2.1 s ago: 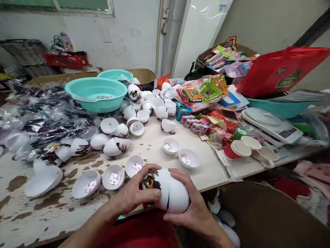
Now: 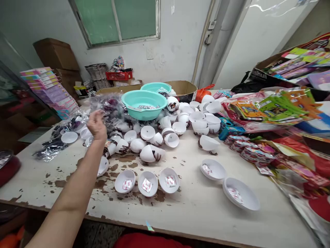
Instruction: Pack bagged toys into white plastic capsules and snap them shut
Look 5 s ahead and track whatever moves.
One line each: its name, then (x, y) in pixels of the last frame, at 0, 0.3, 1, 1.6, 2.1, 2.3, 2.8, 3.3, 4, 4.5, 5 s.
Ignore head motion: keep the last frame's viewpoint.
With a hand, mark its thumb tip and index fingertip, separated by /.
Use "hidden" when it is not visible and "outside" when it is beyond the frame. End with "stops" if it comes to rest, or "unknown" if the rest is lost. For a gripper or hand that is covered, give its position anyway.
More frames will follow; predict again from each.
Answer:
dark toy in clear bag: (103, 110) (188, 181) hidden hidden hidden (186, 195) (175, 183) (185, 186) (200, 192) (216, 209) (216, 206)
plain white capsule half: (169, 180) (169, 180) (169, 180) (169, 180) (169, 180) (171, 182) (177, 187) (184, 191) (195, 197) (213, 213) (214, 211)
white capsule lid with brown claw: (172, 140) (172, 140) (172, 140) (172, 140) (172, 140) (172, 140) (172, 140) (172, 140) (172, 140) (182, 175) (183, 183)
left hand: (99, 113)/(101, 111) (161, 174)/(169, 171) (195, 198)/(197, 190) (195, 197)/(197, 193) (210, 214)/(208, 220) (187, 180)/(184, 186) (179, 169)/(175, 174) (188, 189)/(196, 190) (183, 158)/(186, 152) (182, 159)/(182, 160) (191, 193)/(194, 177)

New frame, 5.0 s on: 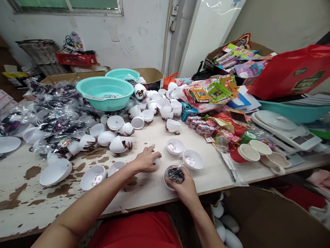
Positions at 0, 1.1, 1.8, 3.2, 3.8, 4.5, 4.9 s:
plain white capsule half: (173, 178) (174, 182) (168, 181) (188, 189) hidden hidden hidden
white capsule lid with brown claw: (154, 164) (158, 179) (148, 180) (171, 179) hidden hidden hidden
dark toy in clear bag: hidden hidden hidden hidden (79, 110) (149, 173) (149, 170)
left hand: (158, 170)/(161, 156) (162, 194)/(165, 168) (156, 195)/(160, 168) (145, 169)/(143, 144) (77, 118)/(71, 109) (147, 161)/(144, 162) (158, 173)/(151, 162)
right hand: (167, 177)/(172, 168) (170, 189)/(166, 165) (159, 193)/(161, 164) (176, 185)/(176, 173) (247, 218)/(276, 224) (154, 162)/(156, 158) (154, 158)/(153, 154)

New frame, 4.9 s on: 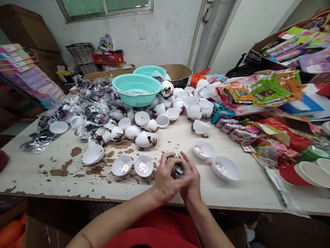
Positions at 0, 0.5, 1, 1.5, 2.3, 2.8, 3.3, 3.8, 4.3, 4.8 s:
dark toy in clear bag: (178, 169) (161, 176) (148, 165) (156, 166) (174, 168) (189, 165) (195, 173) hidden hidden hidden
plain white capsule half: (144, 166) (144, 166) (151, 170) (161, 174) (175, 170) (183, 167) (191, 176) (189, 175) (187, 175) (193, 180)
white capsule lid with brown claw: (142, 118) (142, 118) (142, 118) (142, 118) (142, 118) (149, 123) (158, 160) (180, 173) (169, 169) (171, 176)
left hand: (190, 174)/(182, 161) (166, 164)/(164, 156) (147, 157)/(146, 154) (161, 168)/(161, 157) (179, 166)/(185, 161) (149, 125)/(148, 126) (164, 168)/(165, 153) (181, 181)/(181, 162) (177, 172)/(171, 158) (177, 175)/(172, 160)
right hand: (183, 158)/(180, 154) (170, 156)/(162, 160) (141, 177)/(147, 156) (154, 184)/(154, 158) (161, 178)/(162, 161) (182, 170)/(184, 160) (187, 176)/(192, 165) (178, 178)/(180, 164) (183, 186)/(182, 159) (184, 189)/(182, 162)

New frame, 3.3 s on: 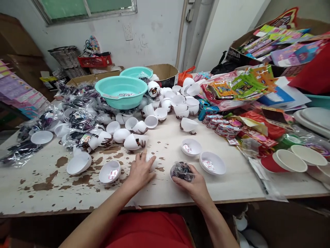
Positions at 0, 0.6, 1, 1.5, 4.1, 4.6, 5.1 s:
white capsule lid with brown claw: (148, 162) (168, 173) (156, 171) (157, 178) hidden hidden hidden
dark toy in clear bag: hidden hidden hidden hidden (75, 133) (123, 147) (132, 173)
left hand: (153, 170)/(154, 154) (167, 182)/(167, 162) (162, 174)/(157, 159) (161, 177)/(157, 162) (73, 128)/(74, 128) (108, 152)/(121, 151) (137, 169)/(132, 162)
right hand: (174, 176)/(179, 164) (166, 178)/(167, 165) (167, 188)/(169, 159) (167, 191)/(168, 163) unknown

